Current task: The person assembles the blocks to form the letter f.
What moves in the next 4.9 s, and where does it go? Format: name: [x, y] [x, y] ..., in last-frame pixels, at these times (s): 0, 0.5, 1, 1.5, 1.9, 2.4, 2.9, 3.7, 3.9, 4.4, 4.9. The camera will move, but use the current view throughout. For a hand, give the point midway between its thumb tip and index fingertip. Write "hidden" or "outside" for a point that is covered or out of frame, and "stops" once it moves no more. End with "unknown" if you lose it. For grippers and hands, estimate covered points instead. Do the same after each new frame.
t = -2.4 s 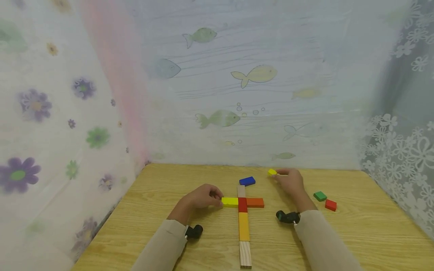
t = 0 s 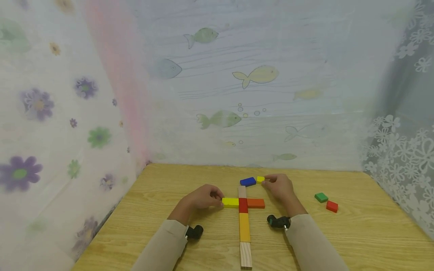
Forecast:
right hand: [262, 180] [262, 180] [261, 179] [261, 179] [261, 180] [261, 180] [261, 180] [262, 179] [263, 178] [282, 178] [316, 183]

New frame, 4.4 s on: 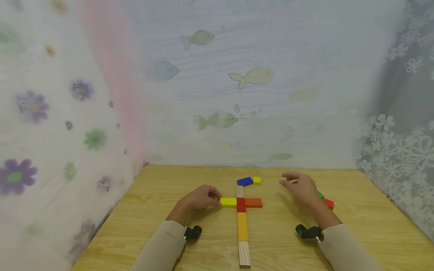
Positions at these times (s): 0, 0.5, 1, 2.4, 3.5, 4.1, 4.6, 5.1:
small green block: [321, 195] [321, 195] [316, 194] [312, 191] [290, 183] [280, 183] [273, 182] [270, 185]
right hand: [279, 178] [312, 182] [314, 192] [310, 191] [288, 184] [278, 185] [271, 184] [269, 187]

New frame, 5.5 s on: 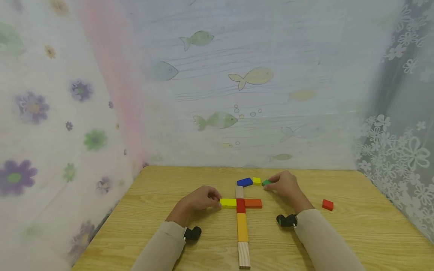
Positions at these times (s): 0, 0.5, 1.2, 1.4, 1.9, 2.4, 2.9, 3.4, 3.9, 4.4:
right hand: [264, 185] [264, 185] [263, 184] [263, 184] [263, 184] [264, 185] [264, 185] [272, 183] [290, 186] [317, 193]

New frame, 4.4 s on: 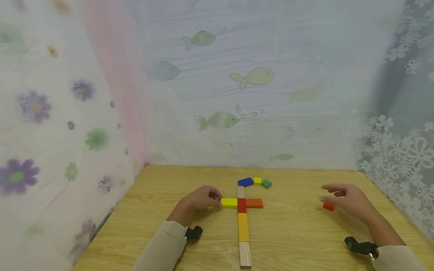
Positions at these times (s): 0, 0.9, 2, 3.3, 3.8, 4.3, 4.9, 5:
small red block: [329, 206] [328, 206] [320, 209] [299, 194] [286, 191] [279, 190] [275, 189] [275, 190]
right hand: [318, 193] [326, 208] [322, 209] [298, 195] [286, 191] [278, 190] stops

